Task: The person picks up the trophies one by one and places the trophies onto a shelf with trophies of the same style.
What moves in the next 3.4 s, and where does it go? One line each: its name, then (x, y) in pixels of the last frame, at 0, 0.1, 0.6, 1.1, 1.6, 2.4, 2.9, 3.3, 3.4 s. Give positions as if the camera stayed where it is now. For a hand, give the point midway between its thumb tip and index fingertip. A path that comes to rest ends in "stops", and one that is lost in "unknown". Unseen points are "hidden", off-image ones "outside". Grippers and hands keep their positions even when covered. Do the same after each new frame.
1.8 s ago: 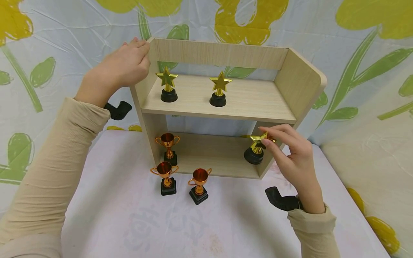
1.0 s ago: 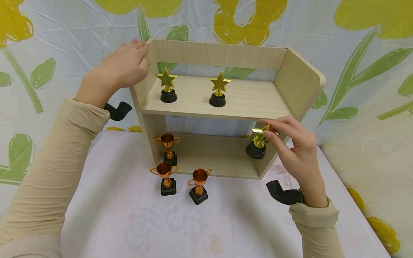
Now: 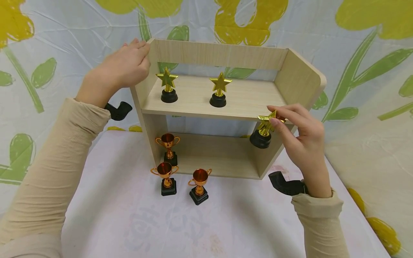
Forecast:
gold star trophy: (264, 130) (265, 129) (266, 121) (267, 114) (269, 107) (269, 103) (269, 100) stops
right hand: (276, 115) (278, 113) (278, 105) (281, 97) (282, 92) (281, 88) (282, 86) (282, 84) (283, 82)

